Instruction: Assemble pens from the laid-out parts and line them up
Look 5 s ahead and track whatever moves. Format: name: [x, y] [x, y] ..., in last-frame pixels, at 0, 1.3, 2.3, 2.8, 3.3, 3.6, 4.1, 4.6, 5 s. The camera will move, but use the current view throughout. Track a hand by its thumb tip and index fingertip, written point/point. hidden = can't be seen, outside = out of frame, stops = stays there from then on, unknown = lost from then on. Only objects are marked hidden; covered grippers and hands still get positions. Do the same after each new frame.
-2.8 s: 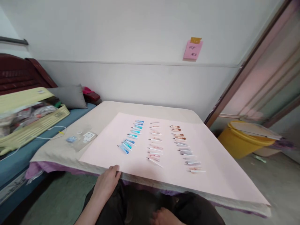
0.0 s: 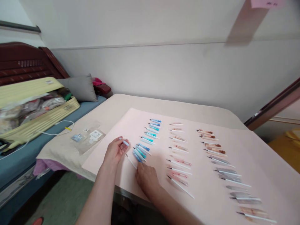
pale blue translucent pen front section: [125, 142] [137, 141] [141, 142] [140, 142] [127, 139] [123, 139] [120, 138] [118, 138] [126, 137]
white pen refill with dark tip: [131, 162] [142, 151] [146, 150] [146, 150] [137, 145] [133, 143] [128, 142] [126, 141] [134, 144]
blue patterned pen barrel: [137, 157] [137, 157] [137, 157] [137, 157] [137, 157] [137, 157] [136, 159] [139, 155] [143, 153]
left hand: [124, 140]/[122, 137] [140, 142]/[139, 140] [144, 142]/[143, 142] [144, 143]/[143, 144] [131, 140]/[129, 140] [127, 140]/[126, 139] [124, 140]/[122, 139] [121, 139]/[119, 139] [129, 138]/[128, 139]
right hand: [140, 170]/[139, 170] [149, 159]/[148, 163] [151, 153]/[150, 158] [150, 153]/[151, 157] [148, 157]/[147, 162] [142, 165]/[142, 164] [139, 165]/[140, 164] [142, 159]/[141, 161] [147, 157]/[146, 160]

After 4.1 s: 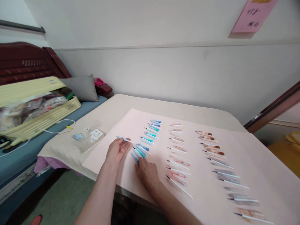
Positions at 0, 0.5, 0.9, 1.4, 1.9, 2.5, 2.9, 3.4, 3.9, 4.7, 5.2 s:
pale blue translucent pen front section: [120, 137] [118, 137] [126, 136] [127, 136] [133, 136] [135, 137] stops
white pen refill with dark tip: [128, 141] [126, 140] [134, 144] [134, 144] [138, 143] hidden hidden hidden hidden hidden hidden
blue patterned pen barrel: [136, 158] [139, 154] [144, 152] [144, 151] [146, 150] [146, 149] [149, 151] [146, 149] [145, 150] [144, 150] [142, 150]
left hand: [124, 139]/[122, 138] [122, 138]/[120, 138] [130, 138]/[128, 138] [131, 138]/[129, 138] [138, 138]/[136, 139] [140, 139]/[138, 140] [141, 139]/[140, 140] [141, 138]/[139, 140] [139, 139]/[138, 139] [139, 138]/[136, 135] [139, 139]/[136, 136]
right hand: [139, 165]/[140, 163] [141, 159]/[141, 160] [146, 156]/[146, 159] [148, 157]/[147, 160] [149, 156]/[148, 158] [150, 155]/[148, 158] [149, 156]/[149, 157] [148, 154]/[148, 162] [148, 155]/[148, 163] [145, 156]/[145, 164] [145, 158]/[145, 164]

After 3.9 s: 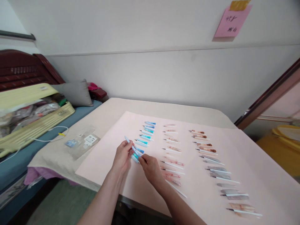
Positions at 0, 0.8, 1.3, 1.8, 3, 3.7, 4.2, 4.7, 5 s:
pale blue translucent pen front section: [128, 141] [129, 141] [128, 141] [128, 141] [129, 141] [132, 138] [108, 145] stops
blue patterned pen barrel: [137, 153] [136, 153] [135, 153] [135, 154] [137, 156] [134, 156] [111, 159] [92, 162] [95, 159]
left hand: [132, 142]/[132, 142] [132, 142]/[129, 138] [132, 142]/[129, 139] [132, 141]/[131, 144] [131, 141]/[131, 142] [134, 145]/[135, 141] [104, 152]/[106, 149] [106, 149]/[106, 148] [118, 145]/[117, 144]
right hand: [141, 158]/[142, 166] [138, 159]/[139, 167] [138, 160]/[139, 167] [139, 160]/[140, 168] [141, 155]/[139, 161] [138, 157]/[138, 161] [140, 159]/[139, 163] [146, 154]/[145, 157] [149, 153]/[148, 156]

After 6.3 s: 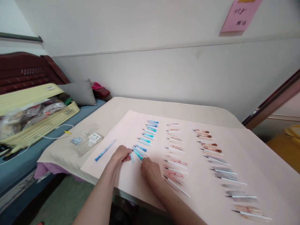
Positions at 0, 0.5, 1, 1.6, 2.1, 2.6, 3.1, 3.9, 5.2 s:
pale teal translucent pen front section: [132, 157] [130, 153] [130, 154] [129, 149] [131, 145] [136, 144] [134, 141] [136, 142] [139, 146]
white pen refill with dark tip: [138, 156] [138, 156] [140, 164] [138, 158] [139, 151] [141, 151] [142, 152] [143, 150] [146, 154]
left hand: [132, 152]/[131, 156] [130, 150]/[130, 152] [130, 150]/[129, 152] [128, 146]/[129, 147] [131, 143]/[130, 142] [137, 143]/[137, 143] [138, 142]/[137, 143] [141, 141]/[139, 144] [148, 146]/[147, 149]
right hand: [145, 164]/[144, 164] [148, 162]/[147, 164] [154, 169]/[151, 171] [149, 164]/[148, 165] [149, 159]/[147, 161] [149, 158]/[147, 161] [150, 158]/[149, 159] [149, 155]/[148, 155] [154, 156]/[153, 160]

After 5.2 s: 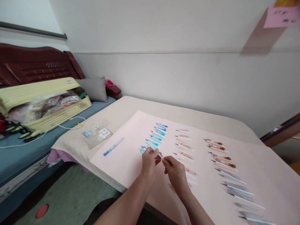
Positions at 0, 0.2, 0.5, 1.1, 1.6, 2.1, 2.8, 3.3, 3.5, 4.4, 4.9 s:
pale teal translucent pen front section: [152, 147] [153, 147] [145, 144] [148, 144] [156, 145] [156, 147] [126, 137] [125, 137] [125, 137] [130, 137] [137, 137]
white pen refill with dark tip: [161, 156] [161, 156] [159, 153] [160, 153] [163, 153] [162, 155] [133, 139] [132, 139] [132, 139] [138, 143] [142, 144]
teal patterned pen barrel: [142, 151] [142, 151] [142, 151] [142, 151] [142, 151] [142, 151] [142, 151] [144, 154] [144, 154] [150, 151] [152, 151]
left hand: [159, 149]/[157, 152] [159, 148]/[158, 151] [150, 143]/[149, 145] [153, 145]/[151, 144] [160, 147]/[161, 147] [161, 148]/[162, 151] [129, 137]/[128, 136] [128, 137]/[128, 136] [128, 137]/[127, 136] [133, 137]/[132, 137] [142, 137]/[140, 139]
right hand: [164, 160]/[163, 164] [165, 159]/[164, 162] [168, 159]/[166, 161] [169, 158]/[167, 160] [168, 157]/[165, 159] [165, 159]/[165, 160] [155, 161]/[154, 161] [147, 160]/[147, 161] [147, 161]/[148, 162] [151, 157]/[150, 159] [152, 156]/[150, 159]

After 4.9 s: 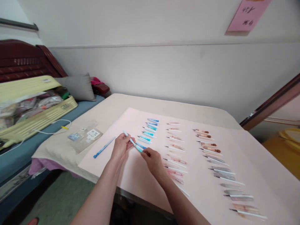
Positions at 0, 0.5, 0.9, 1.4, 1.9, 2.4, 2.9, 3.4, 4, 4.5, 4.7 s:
pale teal translucent pen front section: [127, 135] [130, 136] [131, 136] [136, 136] [134, 137] [134, 137] [136, 137] [137, 137] [137, 138] [137, 137] [134, 135]
left hand: [132, 135]/[130, 137] [134, 136]/[133, 137] [135, 136]/[135, 138] [140, 137]/[140, 139] [140, 137]/[139, 139] [139, 138]/[138, 138] [139, 139]/[138, 137] [140, 139]/[138, 136] [140, 139]/[136, 134] [140, 142]/[139, 137] [137, 141]/[136, 136]

